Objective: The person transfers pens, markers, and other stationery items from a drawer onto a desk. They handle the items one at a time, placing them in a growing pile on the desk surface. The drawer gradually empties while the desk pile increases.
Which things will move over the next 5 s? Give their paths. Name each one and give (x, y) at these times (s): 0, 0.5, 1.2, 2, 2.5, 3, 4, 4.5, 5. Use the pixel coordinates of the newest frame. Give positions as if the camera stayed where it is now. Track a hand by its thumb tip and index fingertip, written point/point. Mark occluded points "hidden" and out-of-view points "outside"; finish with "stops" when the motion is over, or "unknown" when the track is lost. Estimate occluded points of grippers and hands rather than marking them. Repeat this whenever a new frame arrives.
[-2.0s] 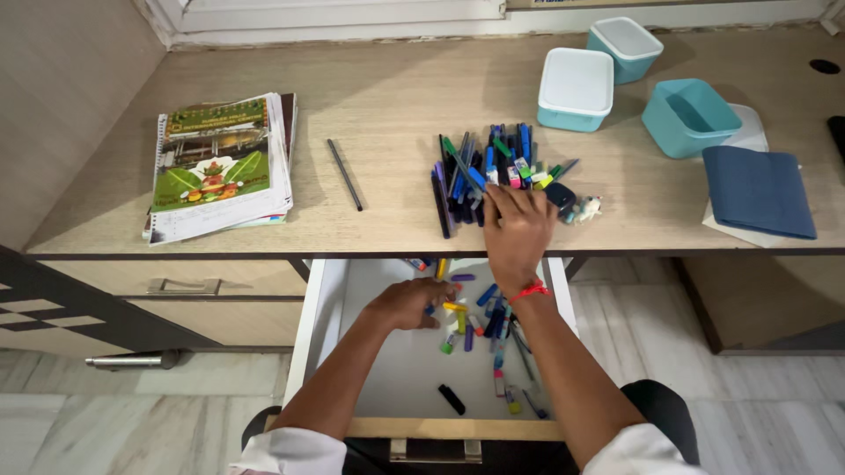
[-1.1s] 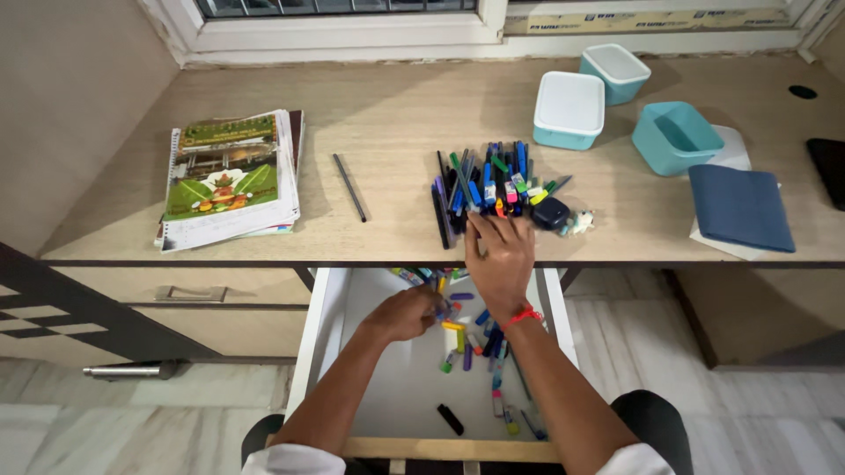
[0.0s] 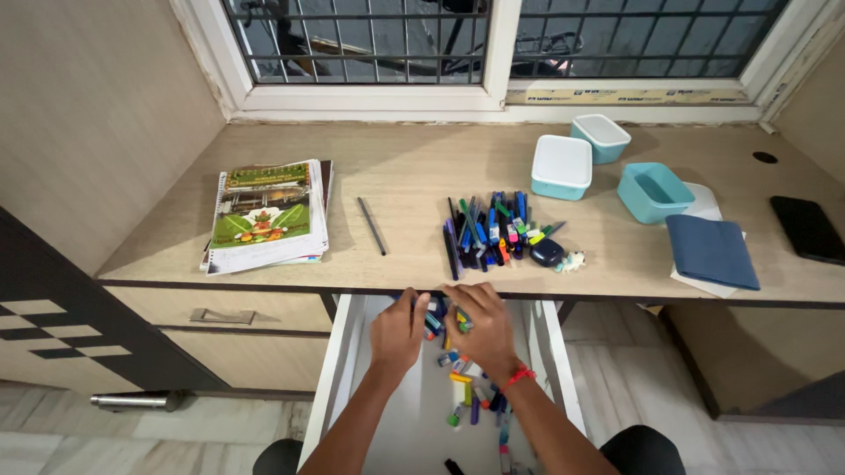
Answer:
white and blue lead case: (429, 301) (427, 307) (484, 246) (496, 231) (488, 231) stops
left hand: (425, 296)/(417, 308) (415, 292)/(420, 306) (456, 372)/(459, 351) (442, 375)/(449, 358) (440, 378)/(447, 358) (449, 368)/(451, 338) (448, 365)/(445, 349) (437, 352)/(440, 336) (438, 315)/(433, 319)
right hand: (452, 305)/(446, 285) (433, 315)/(430, 302) (487, 257)/(491, 243) (494, 239)/(503, 229) (485, 244)/(491, 233) (471, 264)/(478, 250) (468, 297)/(471, 284) (470, 298)/(473, 287) (463, 309)/(460, 281)

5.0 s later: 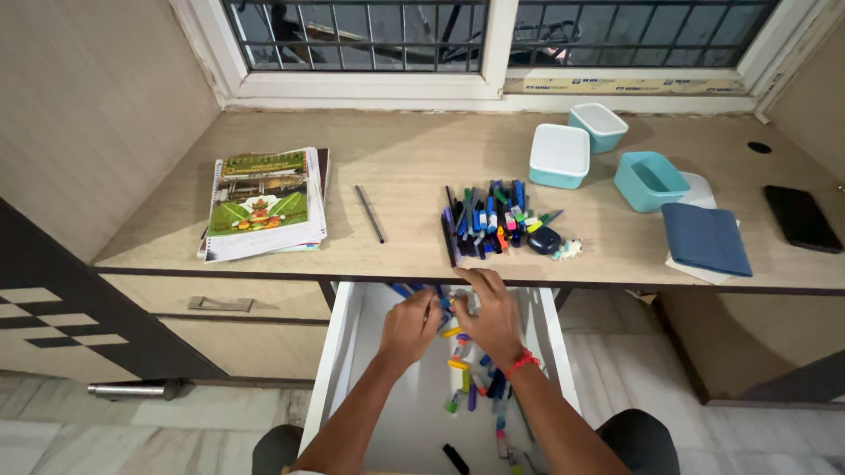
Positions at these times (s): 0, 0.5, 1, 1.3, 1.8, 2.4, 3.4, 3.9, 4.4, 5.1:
blue-capped lead case: (433, 309) (427, 291) (431, 270) (480, 233) (492, 221) stops
yellow lead case: (465, 380) (465, 380) (465, 380) (465, 380) (465, 380) (466, 369) (462, 376) (456, 330) (429, 291) (421, 296)
left hand: (437, 301)/(432, 306) (421, 287)/(423, 298) (411, 270)/(415, 274) (462, 318)/(458, 316) (455, 378)/(476, 339) (459, 371)/(468, 348) (458, 377)/(461, 365) (452, 333)/(451, 325) (418, 288)/(419, 289) (406, 278)/(415, 313)
right hand: (461, 295)/(459, 267) (440, 301)/(434, 284) (441, 282)/(444, 273) (481, 249)/(486, 239) (493, 235)/(496, 227) (491, 238)/(486, 222) (480, 257)/(477, 245) (479, 272)/(477, 261) (448, 301)/(440, 288) (434, 303)/(429, 285)

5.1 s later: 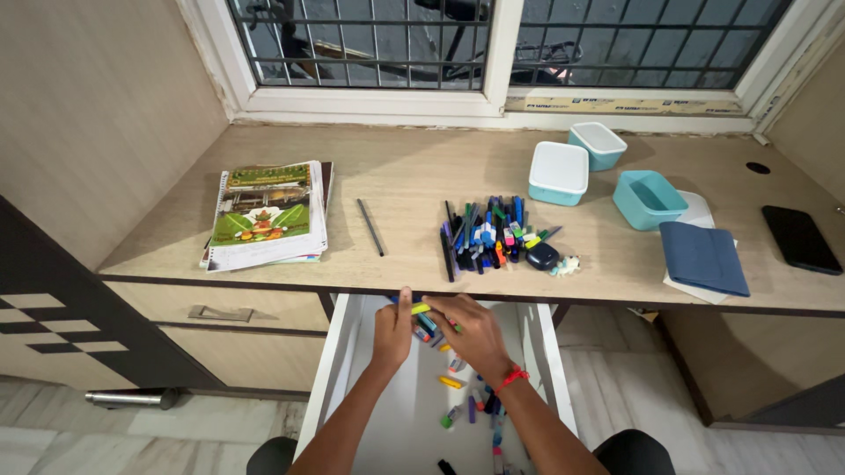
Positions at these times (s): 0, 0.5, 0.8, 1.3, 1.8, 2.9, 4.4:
yellow lead case: (421, 309) (430, 294) (466, 266) (479, 238) (482, 232) (481, 233) (474, 235)
green-capped lead case: (450, 417) (450, 417) (450, 417) (450, 417) (450, 417) (453, 401) (439, 306)
left hand: (405, 291)/(414, 326) (403, 297)/(410, 329) (443, 321)/(427, 351) (444, 374)/(451, 331) (451, 404)/(462, 385) (447, 409)/(465, 388) (425, 299)/(426, 294)
right hand: (431, 316)/(427, 298) (443, 305)/(441, 291) (474, 283)/(475, 272) (485, 256)/(488, 246) (486, 249)/(486, 240) (477, 257)/(480, 236) (437, 310)/(433, 292)

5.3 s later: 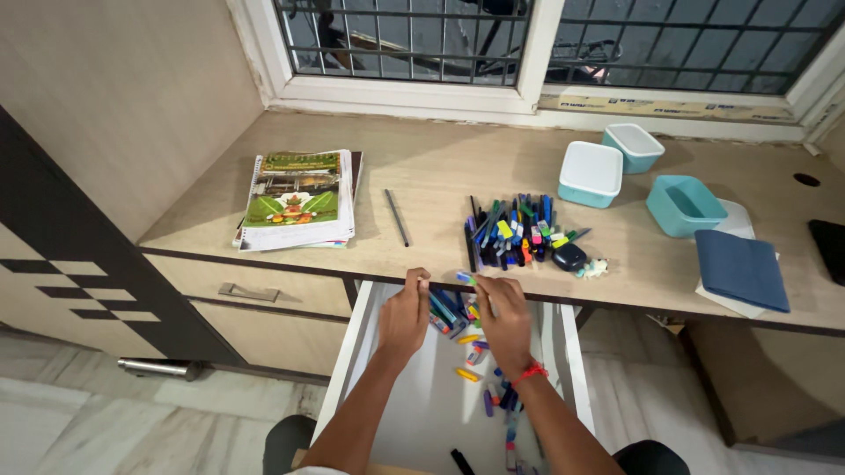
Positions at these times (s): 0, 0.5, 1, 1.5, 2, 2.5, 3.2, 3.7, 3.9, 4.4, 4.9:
green-capped lead case: (466, 278) (499, 260) (504, 243) (511, 233) (511, 228) stops
yellow-orange pen cap: (467, 373) (467, 373) (467, 373) (467, 373) (467, 373) (467, 373) (471, 374) (465, 373) (464, 370) (478, 339) (472, 297)
left hand: (424, 282)/(425, 276) (456, 339)/(455, 337) (459, 379)/(467, 352) (459, 370)/(480, 331) (459, 381)/(489, 347) (466, 375)/(485, 352) (470, 374)/(465, 360) (462, 376)/(465, 363) (462, 381)/(459, 367) (473, 348)/(475, 340) (457, 304)/(464, 293)
right hand: (477, 288)/(478, 274) (503, 274)/(504, 267) (505, 257)/(508, 248) (513, 250)/(515, 240) (515, 247)/(520, 233) (509, 250)/(519, 234) (503, 270)/(510, 256) (504, 278)/(510, 265) (505, 281)/(511, 267) (508, 281)/(511, 268) (477, 301)/(474, 286)

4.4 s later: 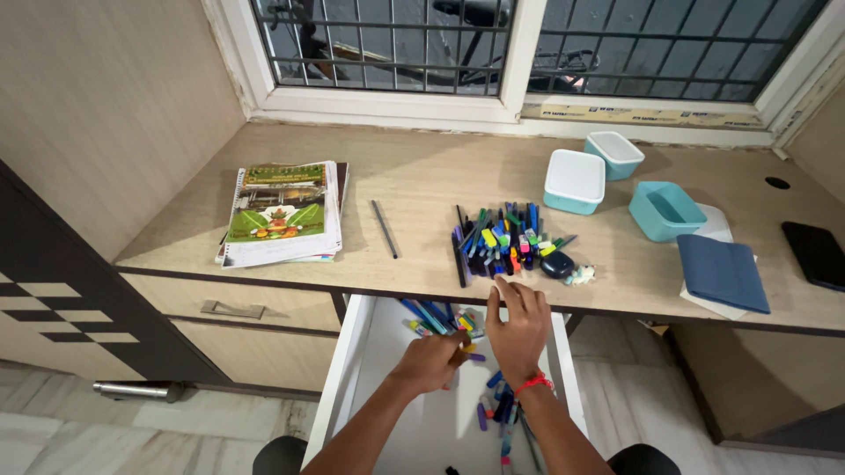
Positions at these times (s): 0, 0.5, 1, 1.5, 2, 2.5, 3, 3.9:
yellow-orange pen cap: (467, 348) (460, 306) (465, 280) (495, 252) (506, 235) stops
orange-capped lead case: (458, 353) (458, 353) (458, 353) (458, 353) (457, 350) (462, 343) (460, 338) (456, 327)
left hand: (463, 359)/(464, 350) (445, 314)/(451, 303) (452, 304)/(439, 294) (458, 377)/(453, 366) (459, 398)/(467, 373) (459, 389)/(475, 358) (451, 362)/(456, 342) (465, 347)/(448, 344)
right hand: (495, 289)/(497, 276) (465, 311)/(461, 295) (478, 288)/(479, 277) (505, 260)/(508, 252) (512, 249)/(515, 242) (515, 244)/(521, 241) (503, 247)/(509, 244) (471, 278)/(479, 288)

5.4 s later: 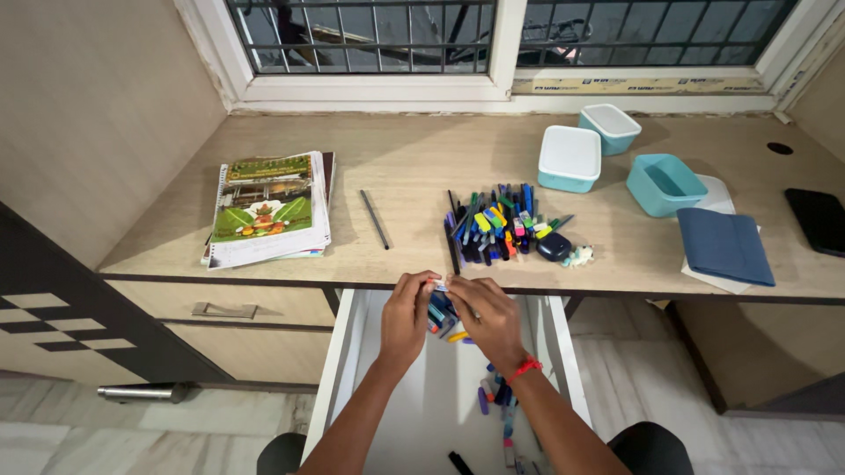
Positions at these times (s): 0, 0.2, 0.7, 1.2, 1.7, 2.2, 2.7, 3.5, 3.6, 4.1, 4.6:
orange-capped lead case: (437, 284) (446, 272) (494, 236) (514, 220) stops
bunch of blue pens and caps: (502, 392) (502, 392) (502, 392) (502, 392) (502, 392) (502, 392) (508, 374) (487, 367) (480, 365) stops
left hand: (430, 283)/(435, 276) (434, 284)/(427, 267) (469, 363)/(464, 349) (447, 326)/(439, 308) (443, 330)/(435, 309) (472, 371)/(483, 333) (476, 460)/(543, 415) (483, 431)/(510, 412) (475, 425)/(499, 408) (462, 305)/(440, 289) (486, 333)/(463, 299)
right hand: (450, 292)/(450, 281) (456, 281)/(458, 270) (499, 246)/(503, 240) (515, 231)/(519, 224) (515, 235)/(519, 223) (519, 237)/(516, 224) (517, 255)/(513, 243) (522, 267)/(518, 253) stops

